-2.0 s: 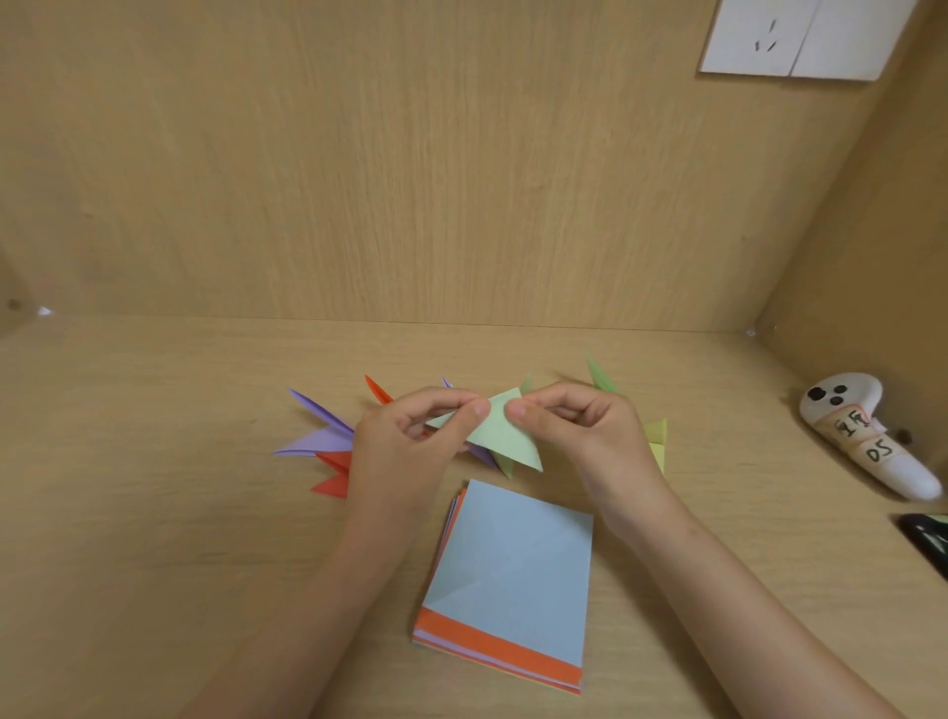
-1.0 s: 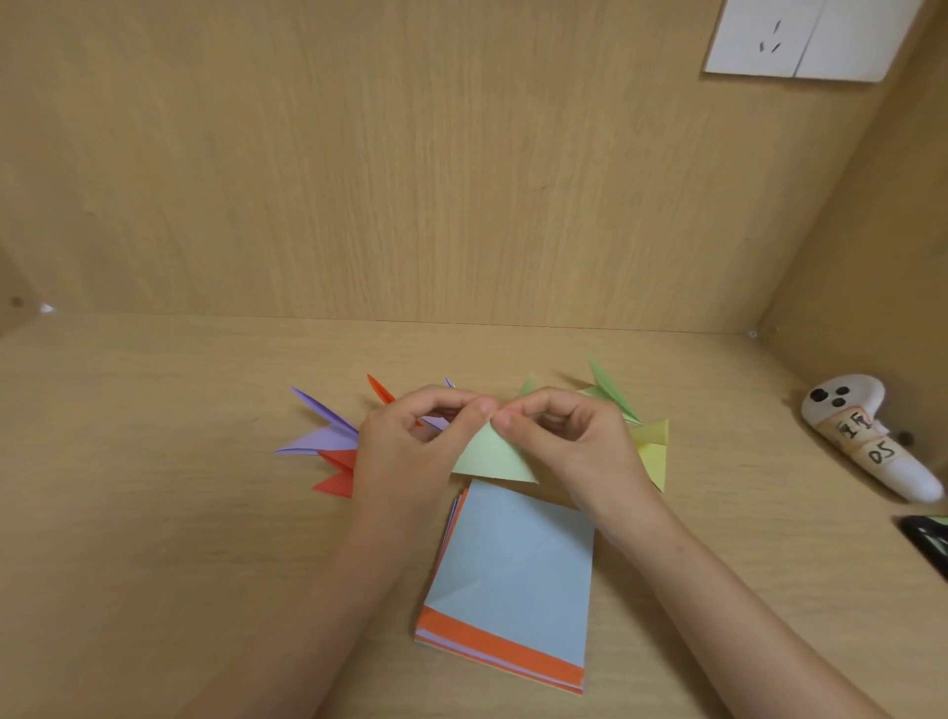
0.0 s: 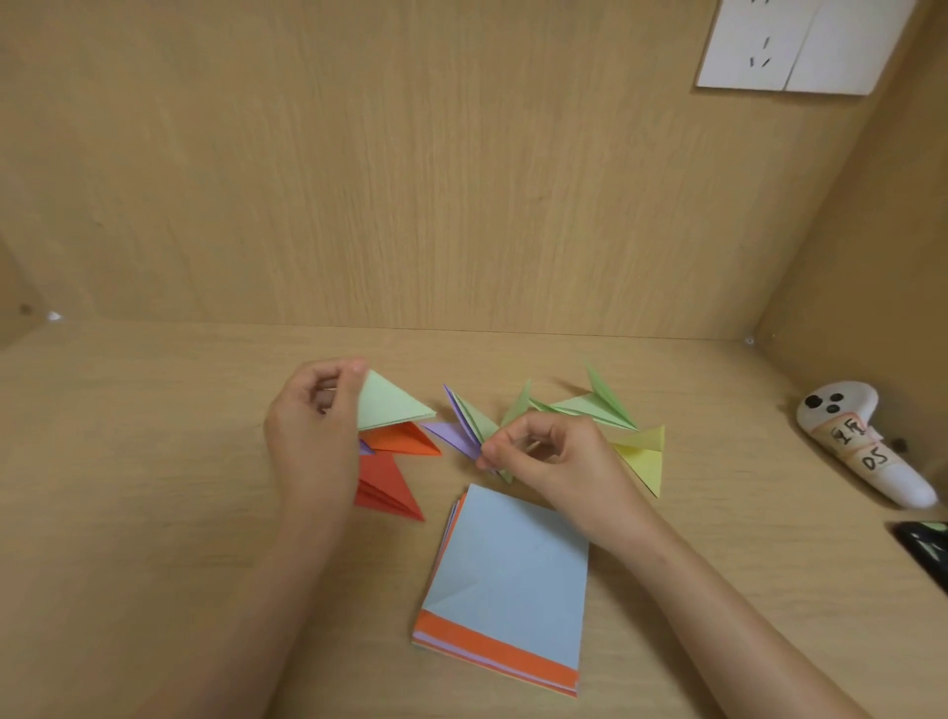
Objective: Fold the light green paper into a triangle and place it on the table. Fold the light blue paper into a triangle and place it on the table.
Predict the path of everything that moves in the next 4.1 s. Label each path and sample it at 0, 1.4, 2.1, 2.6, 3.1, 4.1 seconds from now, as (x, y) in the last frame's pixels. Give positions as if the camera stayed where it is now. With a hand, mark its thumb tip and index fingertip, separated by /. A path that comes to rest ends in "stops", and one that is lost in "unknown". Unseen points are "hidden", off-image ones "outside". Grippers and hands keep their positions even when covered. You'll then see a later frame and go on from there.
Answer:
light green paper: (382, 403) (338, 447) stops
light blue paper: (510, 572) (513, 485) (469, 432) (470, 406) (493, 417) (483, 446)
left hand: (358, 360)/(364, 367) (530, 456)/(523, 408) (448, 394)/(457, 398) (443, 386)/(473, 397) (475, 380)/(495, 411) (481, 404)/(480, 399)
right hand: (484, 441)/(484, 464) (518, 402)/(536, 406) (474, 537)/(448, 417) (494, 442)/(482, 423) (512, 415)/(521, 422) (512, 417)/(517, 419)

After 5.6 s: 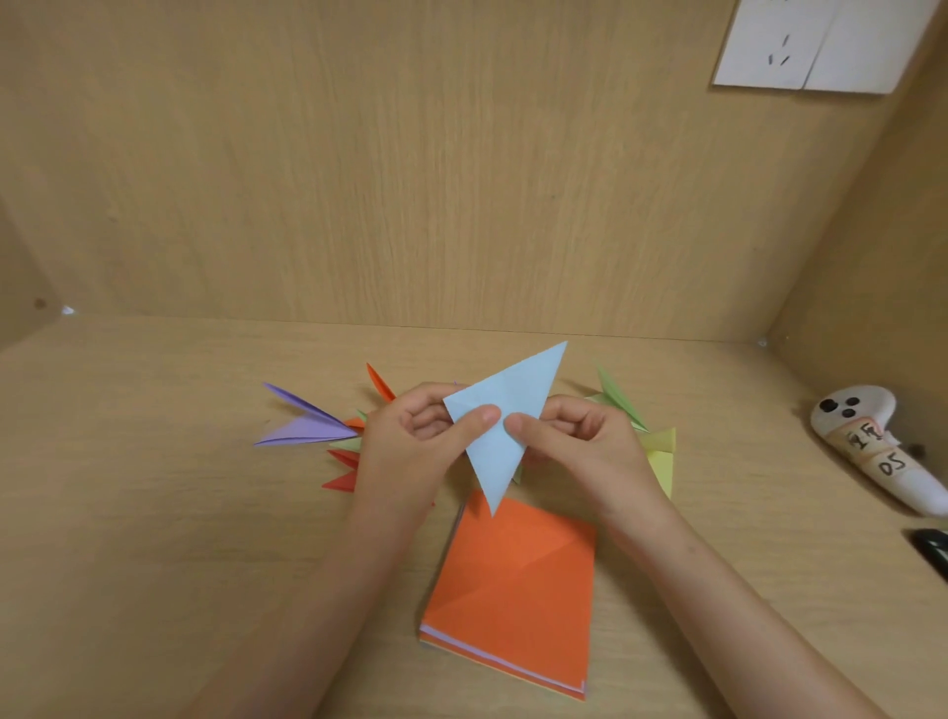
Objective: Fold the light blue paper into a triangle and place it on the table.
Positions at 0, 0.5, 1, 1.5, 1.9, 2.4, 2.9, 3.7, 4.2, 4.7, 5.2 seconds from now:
light blue paper: (504, 415) (495, 404) (489, 410) (478, 427) (471, 423) (466, 424) (437, 417) (461, 419) (470, 429) (467, 452) (471, 461)
left hand: (492, 412)/(478, 396) (483, 402)/(477, 388) (489, 409)/(479, 381) (509, 422)/(488, 382) (502, 408)/(462, 354) (493, 400)/(444, 346) (455, 380)/(404, 339) (489, 398)/(441, 350) (495, 410)/(446, 353) (459, 381)/(413, 343) (433, 368)/(381, 331)
right hand: (508, 422)/(515, 436) (516, 414)/(512, 422) (508, 423)/(511, 435) (493, 441)/(499, 454) (492, 438)/(498, 449) (490, 438)/(504, 456) (485, 444)/(502, 467) (499, 425)/(502, 416) (494, 427)/(499, 431) (487, 438)/(494, 445) (487, 441)/(497, 447)

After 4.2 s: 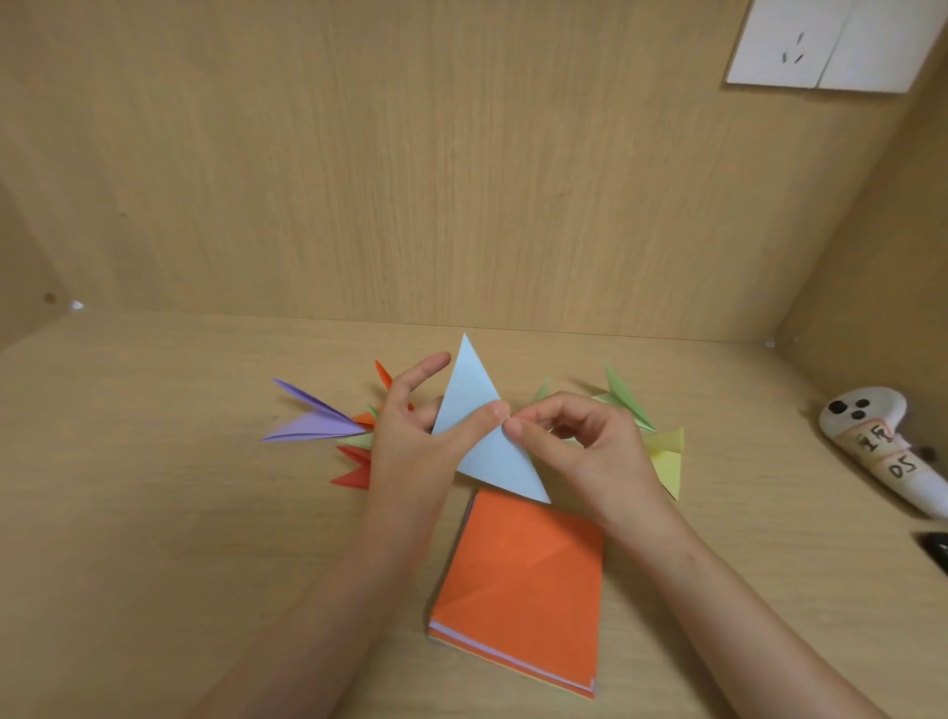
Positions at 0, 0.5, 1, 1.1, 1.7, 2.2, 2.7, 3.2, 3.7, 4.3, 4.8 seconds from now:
light blue paper: (480, 427) (476, 449) (480, 459) (477, 465) (508, 404) (511, 409) (526, 394) (524, 425) (522, 422) (526, 424) (520, 430)
left hand: (504, 408)/(456, 351) (469, 378)/(422, 340) (443, 365)/(391, 328) (425, 359)/(372, 326) (492, 405)/(493, 379) (484, 396)/(502, 389) (512, 420)/(538, 411) (496, 390)/(491, 359) (495, 398)/(486, 372) (490, 395)/(491, 381) (494, 397)/(493, 387)
right hand: (504, 425)/(509, 429) (496, 436)/(504, 443) (496, 439)/(507, 445) (495, 449)/(505, 458) (530, 405)/(534, 409) (534, 418)/(518, 408) (547, 397)/(548, 385) (538, 405)/(531, 390) (531, 410)/(520, 409) (532, 405)/(520, 407) (526, 407)/(529, 409)

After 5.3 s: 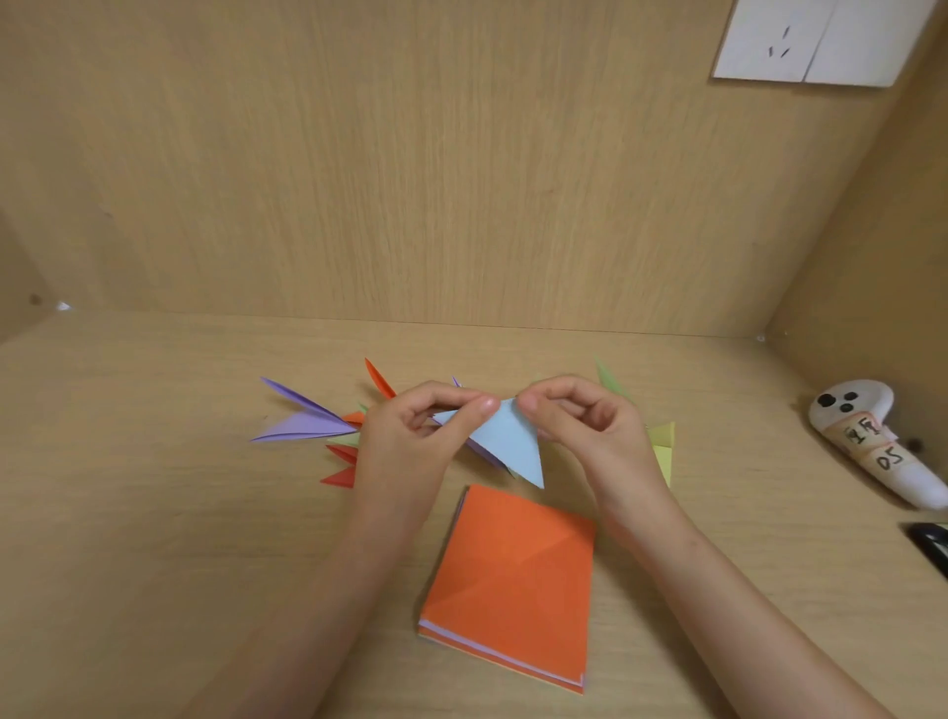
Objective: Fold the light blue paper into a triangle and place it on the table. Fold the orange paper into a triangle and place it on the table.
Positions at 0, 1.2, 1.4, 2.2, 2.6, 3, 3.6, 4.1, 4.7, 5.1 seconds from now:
light blue paper: (505, 433) (500, 426) (501, 429) (487, 443) (482, 441) (480, 440) (441, 454) (439, 467) stops
orange paper: (512, 575) (512, 575) (512, 575) (512, 575) (512, 575) (512, 575) (512, 577) (513, 567) (518, 477) (481, 429)
left hand: (493, 402)/(493, 402) (485, 394)/(485, 395) (493, 400)/(492, 398) (485, 396)/(487, 403) (478, 394)/(483, 401) (471, 393)/(477, 398) (444, 409)/(441, 406) (447, 400)/(441, 393) (524, 456)/(519, 410) (467, 395)/(473, 392)
right hand: (519, 402)/(520, 403) (513, 407)/(513, 409) (511, 408)/(513, 414) (493, 419)/(508, 445) (490, 421)/(524, 463) (489, 425)/(536, 478) (467, 544)/(482, 487) (479, 497)/(499, 477) (520, 405)/(538, 405) (524, 401)/(493, 396)

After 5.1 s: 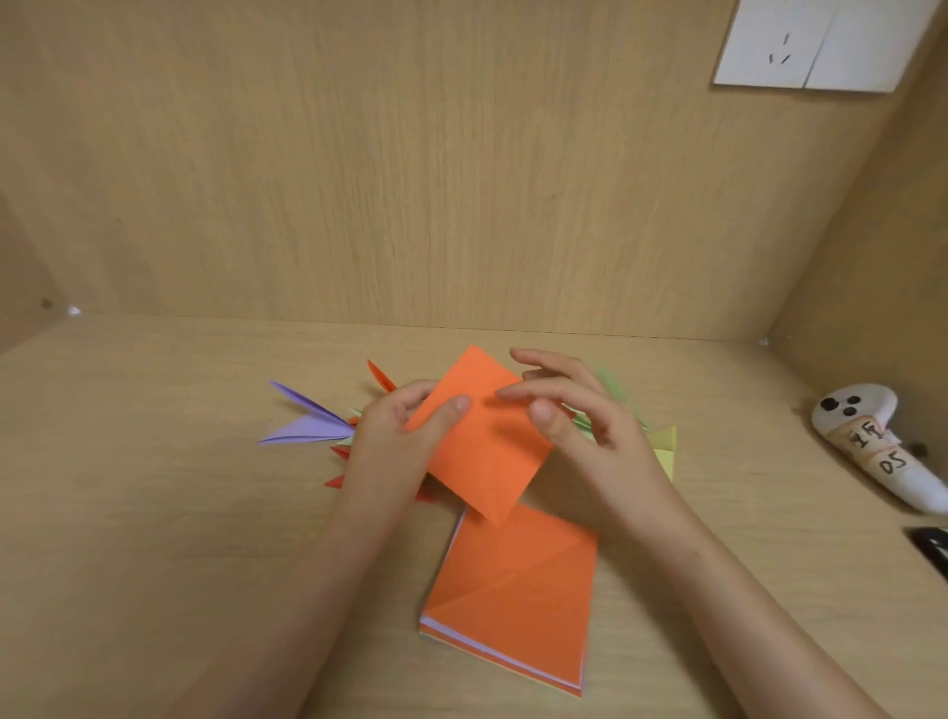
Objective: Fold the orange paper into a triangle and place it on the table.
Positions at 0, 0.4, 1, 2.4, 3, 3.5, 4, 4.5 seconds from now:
orange paper: (483, 431) (474, 420) (480, 414) (498, 442) (492, 410) (499, 410) (495, 403) (487, 420)
left hand: (469, 398)/(475, 395) (446, 383)/(454, 369) (452, 388)/(465, 380) (496, 409)/(494, 387) (464, 386)/(465, 382) (468, 389)/(465, 389) (472, 392)/(469, 393) (501, 419)/(482, 384)
right hand: (525, 404)/(494, 399) (482, 507)/(467, 410) (499, 463)/(479, 428) (519, 410)/(526, 409) (522, 409)/(516, 397) (503, 420)/(507, 435) (513, 411)/(509, 424) (503, 423)/(508, 435)

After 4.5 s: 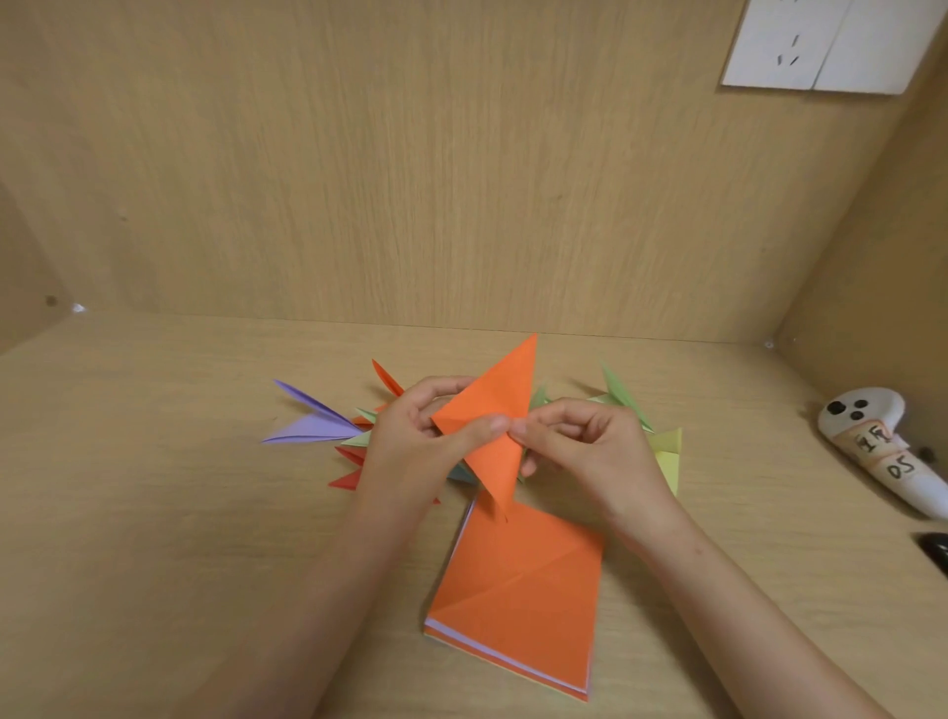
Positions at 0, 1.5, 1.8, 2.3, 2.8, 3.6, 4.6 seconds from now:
orange paper: (493, 421) (467, 405) (456, 401) (436, 392) (428, 388) (475, 405) (497, 412)
left hand: (507, 421)/(488, 385) (499, 403)/(456, 342) (488, 395)/(435, 337) (462, 380)/(403, 332) (453, 373)/(394, 332) (504, 409)/(460, 347) (529, 442)/(467, 326)
right hand: (509, 424)/(514, 437) (499, 435)/(498, 447) (495, 447)/(494, 458) (493, 456)/(490, 469) (490, 462)/(488, 476) (520, 421)/(516, 421) (521, 417)/(528, 425)

